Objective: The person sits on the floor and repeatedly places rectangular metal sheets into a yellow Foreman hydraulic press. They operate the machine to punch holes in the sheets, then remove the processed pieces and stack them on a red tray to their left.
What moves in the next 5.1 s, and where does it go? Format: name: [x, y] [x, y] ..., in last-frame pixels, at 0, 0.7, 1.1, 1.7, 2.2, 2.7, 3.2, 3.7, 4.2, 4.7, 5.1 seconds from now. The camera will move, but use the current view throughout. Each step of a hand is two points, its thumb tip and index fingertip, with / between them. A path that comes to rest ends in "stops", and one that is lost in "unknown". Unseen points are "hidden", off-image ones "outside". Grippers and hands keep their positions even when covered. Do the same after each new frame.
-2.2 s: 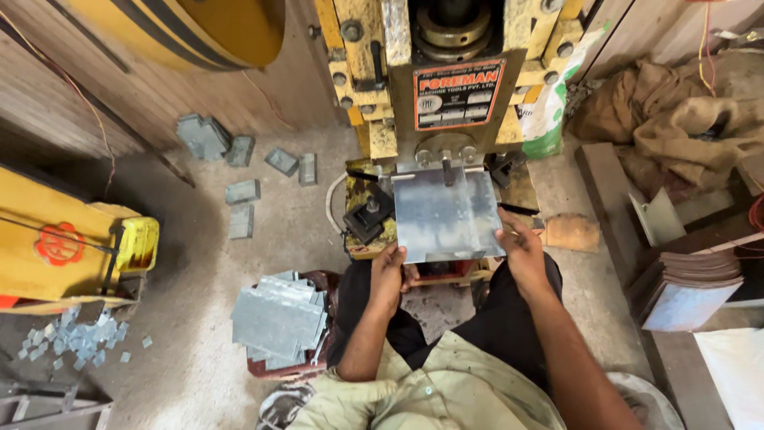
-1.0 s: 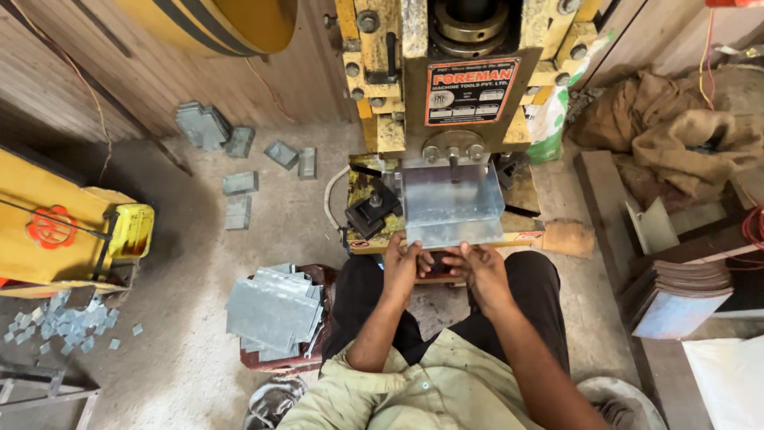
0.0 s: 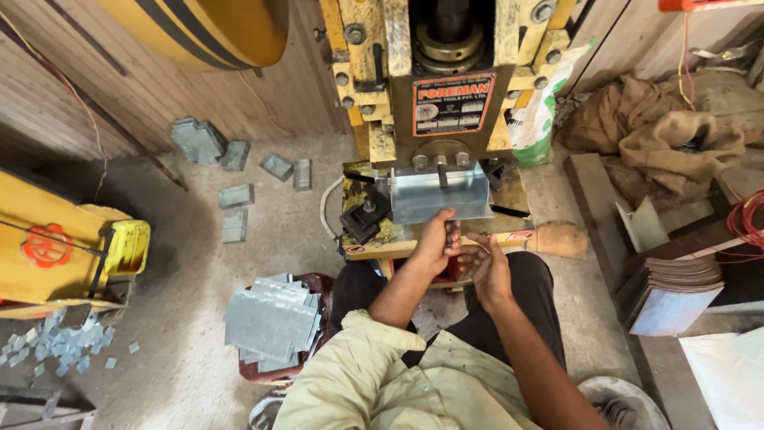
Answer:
notched galvanized metal sheet: [439, 196] [445, 204] [438, 198] [437, 199] [358, 314] outside outside outside hidden hidden hidden
left hand: [452, 207]/[458, 224] [415, 242]/[410, 221] [404, 226]/[393, 206] [406, 239]/[392, 201] [354, 321]/[345, 325] outside [295, 416]/[282, 418] [302, 367]/[281, 376] [317, 333]/[294, 314] [328, 320]/[317, 303] [360, 280]/[352, 267]
right hand: [495, 236]/[468, 236] [467, 228]/[494, 197] [464, 219]/[482, 187] [472, 218]/[482, 198] [415, 290]/[421, 271] [338, 424]/[331, 416] [367, 391]/[361, 388] [410, 355]/[406, 358] [419, 341]/[416, 346] [400, 330]/[395, 333] [380, 311]/[374, 315]

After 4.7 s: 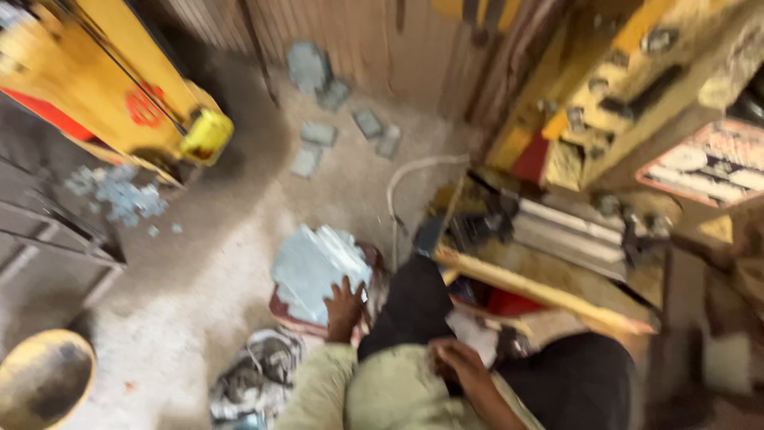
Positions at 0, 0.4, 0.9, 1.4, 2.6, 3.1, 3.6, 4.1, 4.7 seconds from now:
notched galvanized metal sheet: [314, 274] [314, 274] [312, 271] [324, 274] [493, 316] [541, 297] [541, 291] [557, 263] [589, 310]
left hand: [364, 297]/[362, 276] [412, 277]/[409, 260] [363, 301]/[361, 275] [312, 273]/[316, 254] [458, 312]/[454, 304] [481, 303]/[485, 291] [480, 283]/[492, 296] [467, 272]/[495, 277] [504, 322]/[544, 324]
right hand: [441, 349]/[433, 348] [435, 322]/[424, 321] [457, 339]/[448, 338] [456, 340]/[447, 340] [507, 356]/[512, 382] [573, 344]/[591, 327] [618, 333]/[602, 307] [656, 319]/[604, 298] [584, 368]/[581, 355]

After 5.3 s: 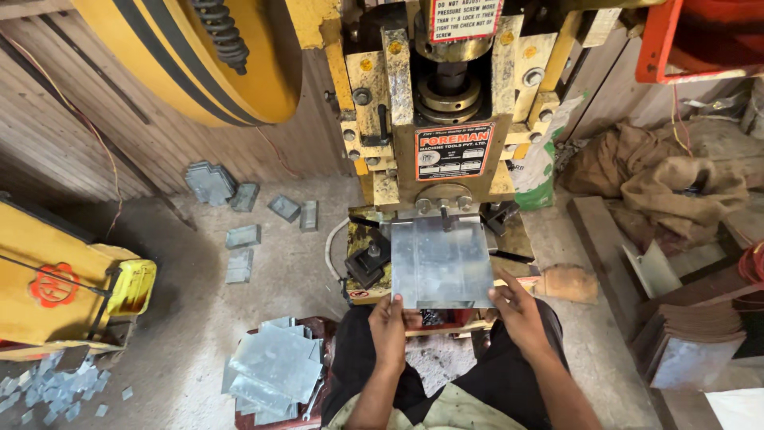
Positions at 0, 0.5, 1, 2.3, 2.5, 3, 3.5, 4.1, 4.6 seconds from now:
notched galvanized metal sheet: [441, 262] [448, 268] [448, 253] [446, 258] [446, 259] [442, 247] [469, 280] [451, 246] [446, 243]
left hand: [398, 296]/[407, 298] [397, 300]/[412, 303] [383, 295]/[414, 285] [423, 308]/[425, 298] [441, 337]/[450, 338] [452, 258]/[465, 276] [385, 287]/[419, 284] [417, 279]/[405, 254] [419, 272]/[394, 265]
right hand: [496, 293]/[501, 269] [514, 275]/[506, 287] [513, 248]/[491, 256] [463, 291]/[462, 295] [463, 291]/[462, 296] [505, 292]/[480, 297] [517, 270]/[508, 252] [474, 272]/[494, 242] [471, 267]/[500, 240]

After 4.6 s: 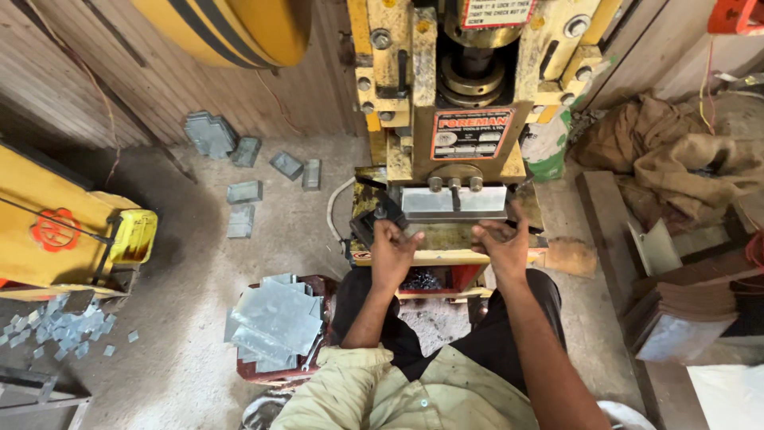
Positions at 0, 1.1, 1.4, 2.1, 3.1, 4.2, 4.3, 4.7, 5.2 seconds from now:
notched galvanized metal sheet: [454, 203] [295, 420] outside outside outside hidden hidden hidden hidden
pair of flat notched metal sheets: [276, 319] [276, 319] [276, 319] [283, 312] [274, 307] [317, 267] [315, 267] [323, 266] [404, 266]
left hand: [423, 232]/[397, 223] outside outside [284, 329]/[283, 345] [269, 315]/[272, 318] [304, 302]/[310, 307] [303, 301]/[309, 305] [310, 298]/[316, 299] [371, 284]/[376, 290]
right hand: [477, 229]/[509, 204] [338, 400]/[327, 385] [341, 404]/[334, 398] [445, 328]/[436, 325] [443, 350]/[438, 337] [453, 355]/[444, 347] [444, 354]/[439, 346] [455, 383]/[447, 377] [486, 284]/[467, 280]

